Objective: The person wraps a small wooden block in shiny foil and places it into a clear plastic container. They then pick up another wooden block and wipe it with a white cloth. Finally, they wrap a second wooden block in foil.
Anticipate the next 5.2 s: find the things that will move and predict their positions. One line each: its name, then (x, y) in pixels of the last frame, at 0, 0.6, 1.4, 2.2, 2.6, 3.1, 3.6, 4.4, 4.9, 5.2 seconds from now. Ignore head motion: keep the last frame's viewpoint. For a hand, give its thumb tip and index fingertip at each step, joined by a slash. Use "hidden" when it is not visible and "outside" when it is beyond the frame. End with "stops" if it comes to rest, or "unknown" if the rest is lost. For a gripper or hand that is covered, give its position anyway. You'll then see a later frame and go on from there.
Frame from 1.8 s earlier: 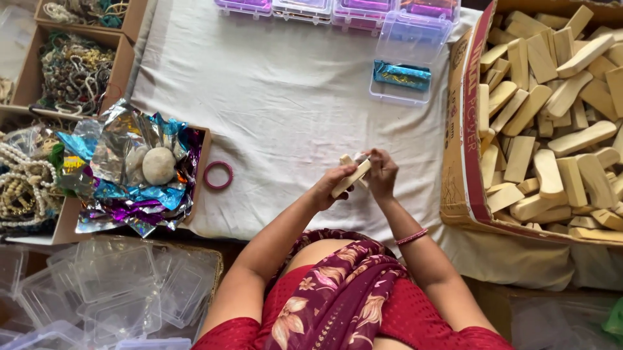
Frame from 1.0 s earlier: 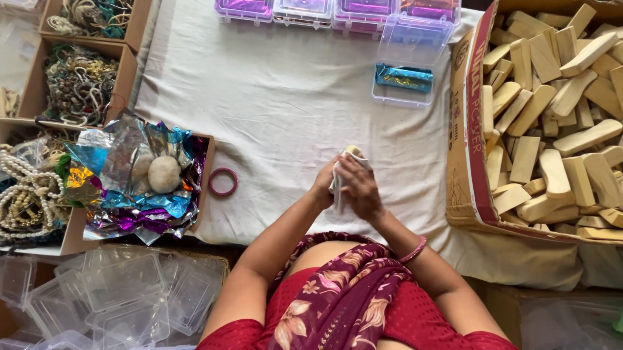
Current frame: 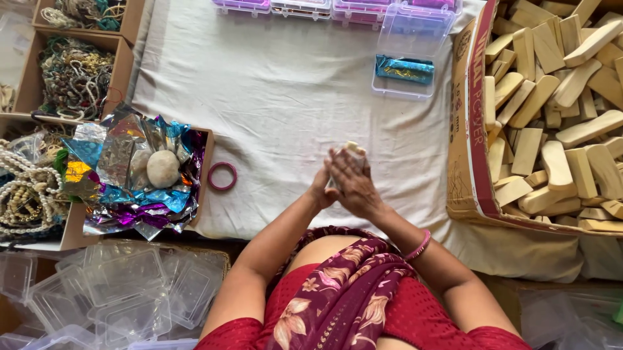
pale wooden block: (342, 163) (338, 163) (352, 165) (344, 166) (342, 166) (347, 166) (346, 167) (368, 160) (354, 168) (357, 167)
small white cloth: (349, 165) (344, 165) (375, 160) (366, 157) (363, 157) (371, 154) (372, 146) (391, 153) (372, 141) (363, 140)
left hand: (331, 153)/(350, 153) (329, 161)/(343, 155) (347, 182)/(344, 161) (340, 185)/(335, 161) (341, 181)/(337, 162) (337, 185)/(335, 163) (337, 183)/(334, 162) (362, 168)/(369, 146) (352, 153)/(365, 156) (353, 155)/(360, 165)
right hand: (329, 185)/(329, 159) (321, 186)/(324, 154) (369, 175)/(355, 157) (342, 184)/(349, 154) (341, 175)/(350, 148) (350, 166)/(362, 145) (349, 162)/(359, 150) (395, 163)/(390, 153) (355, 160)/(363, 134) (376, 140)/(368, 144)

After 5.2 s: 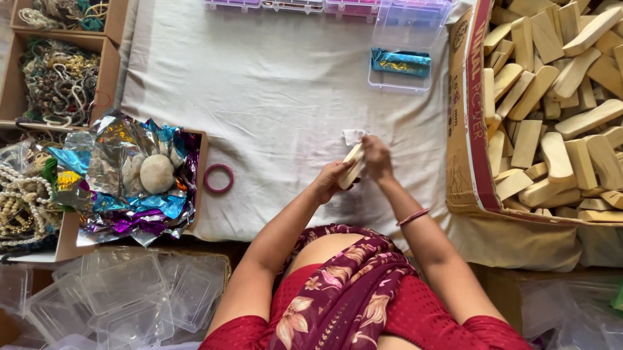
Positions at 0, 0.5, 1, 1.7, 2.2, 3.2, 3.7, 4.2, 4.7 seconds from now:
pale wooden block: (350, 165) (353, 171) (345, 172) (351, 170) (355, 177) (352, 185) (350, 185) (349, 186) (340, 189)
small white cloth: (355, 138) hidden hidden (377, 143) (380, 152) hidden hidden (366, 172) (353, 172)
left hand: (346, 153)/(353, 163) (352, 160)/(363, 168) (340, 160)/(351, 163) (344, 161)/(349, 170) (353, 169)/(358, 176) (352, 179)/(354, 189) (349, 175)/(355, 183) (349, 174)/(355, 180) (343, 173)/(352, 176)
right hand: (368, 138)/(361, 142) (355, 147)/(356, 136) (348, 154)/(353, 146) (368, 147)/(370, 140) (380, 150)/(379, 145) (373, 159)/(372, 159) (375, 157)/(374, 158) (369, 165)/(369, 161) (339, 196)/(338, 172)

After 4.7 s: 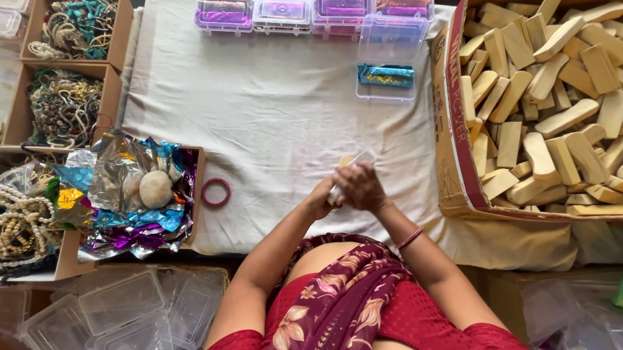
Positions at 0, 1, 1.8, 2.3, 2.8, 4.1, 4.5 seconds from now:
pale wooden block: (337, 192) (348, 174) (341, 182) (336, 182) (339, 188) (336, 192) (339, 175)
small white cloth: (349, 175) (332, 189) (360, 160) (351, 169) (354, 171) (346, 160) (345, 166)
left hand: (339, 176)/(348, 180) (335, 166)/(345, 166) (343, 171)/(348, 173) (338, 170)/(343, 165) (344, 175)/(350, 171) (338, 175)/(347, 178) (328, 165)/(343, 170)
right hand: (335, 199)/(334, 176) (333, 190)/(328, 179) (357, 159)/(359, 149) (353, 171)/(353, 158) (359, 176)/(355, 162) (335, 193)/(336, 170) (327, 195)/(325, 173)

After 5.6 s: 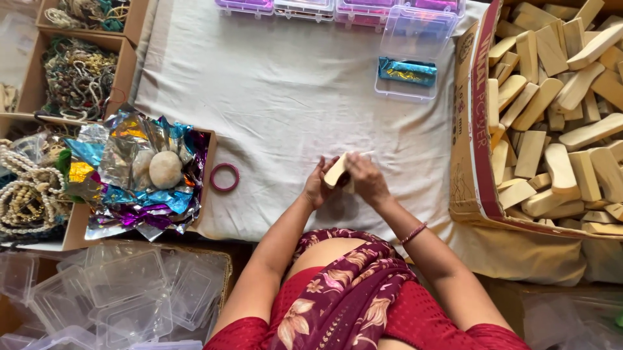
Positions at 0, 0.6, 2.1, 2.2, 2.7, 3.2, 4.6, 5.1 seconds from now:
pale wooden block: (337, 170) (337, 173) (343, 160) (345, 159) (342, 161) (339, 163) stops
small white cloth: (351, 173) (356, 160) (353, 159) (353, 159) (352, 155) (352, 151) (344, 163) (349, 159)
right hand: (351, 167)/(347, 158) (345, 170)/(338, 162) (348, 163)/(344, 154) (340, 169)/(328, 165) (347, 165)/(335, 158) (353, 161)/(343, 151) (337, 178)/(328, 168) (344, 168)/(332, 164)

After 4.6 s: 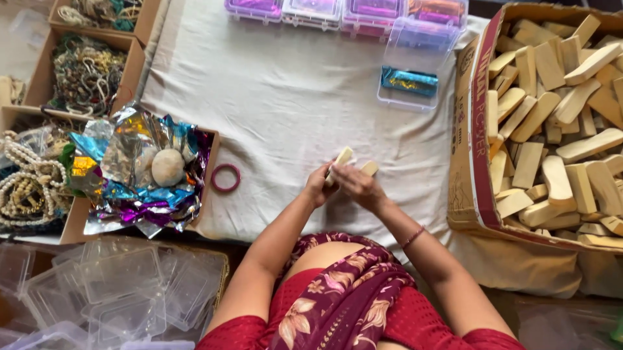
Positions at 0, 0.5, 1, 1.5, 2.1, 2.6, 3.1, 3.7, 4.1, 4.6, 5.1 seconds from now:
small white cloth: (348, 166) (352, 162) (346, 161) (339, 169) (349, 168) (341, 168) (340, 163) (341, 165) (362, 146) (339, 165) (372, 152)
left hand: (330, 159)/(340, 158) (331, 164)/(339, 162) (332, 161)/(340, 164) (326, 165)/(338, 168) (332, 166)/(339, 174) (326, 162)/(339, 172) (326, 163)/(334, 174) (329, 166)/(336, 178) (335, 165)/(337, 183) (331, 163)/(339, 170) (336, 163)/(342, 169)
right hand: (339, 181)/(331, 171) (347, 171)/(335, 167) (352, 167)/(342, 158) (341, 180)/(330, 172) (346, 177)/(335, 175) (341, 177)/(331, 174) (343, 180)/(332, 171) (349, 171)/(336, 162) (369, 158)/(359, 147) (341, 177)/(329, 173) (384, 160)/(376, 147)

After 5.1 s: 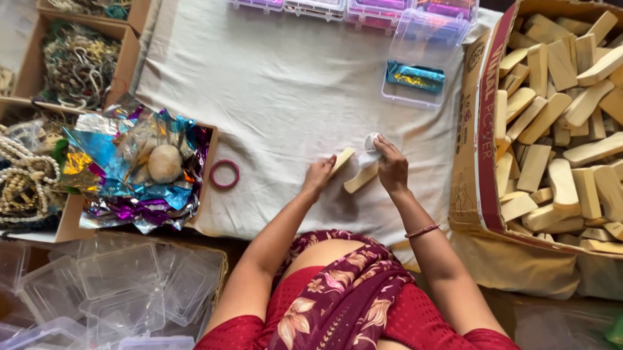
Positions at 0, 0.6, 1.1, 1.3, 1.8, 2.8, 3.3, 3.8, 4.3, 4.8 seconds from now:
pale wooden block: (340, 162) (339, 155) (340, 153) (347, 159) (348, 158) (344, 157) (347, 162) (337, 177) (338, 163) (335, 168)
pale wooden block: (361, 177) (353, 174) (352, 167) (353, 171) (351, 170) (351, 161) (355, 163) (347, 166) (338, 170) (337, 173)
small white cloth: (372, 145) (372, 161) (374, 167) (370, 169) (367, 165) (371, 165) (340, 171) (354, 150) (356, 157) (352, 161)
left hand: (335, 156)/(340, 162) (347, 183)/(344, 168) (346, 171)/(336, 154) (348, 167)/(340, 138) (346, 173)/(344, 144) (335, 149)/(343, 143) (336, 157)/(351, 164) (337, 160)/(350, 164) (341, 180)/(327, 145) (343, 179)/(324, 150)
right hand: (384, 154)/(375, 140) (378, 171)/(367, 164) (388, 167)/(382, 161) (359, 165)/(371, 162) (352, 171)/(368, 156) (363, 161)/(366, 155) (331, 209)/(327, 176) (336, 174)/(335, 152) (346, 168)/(349, 146) (333, 180)/(345, 150)

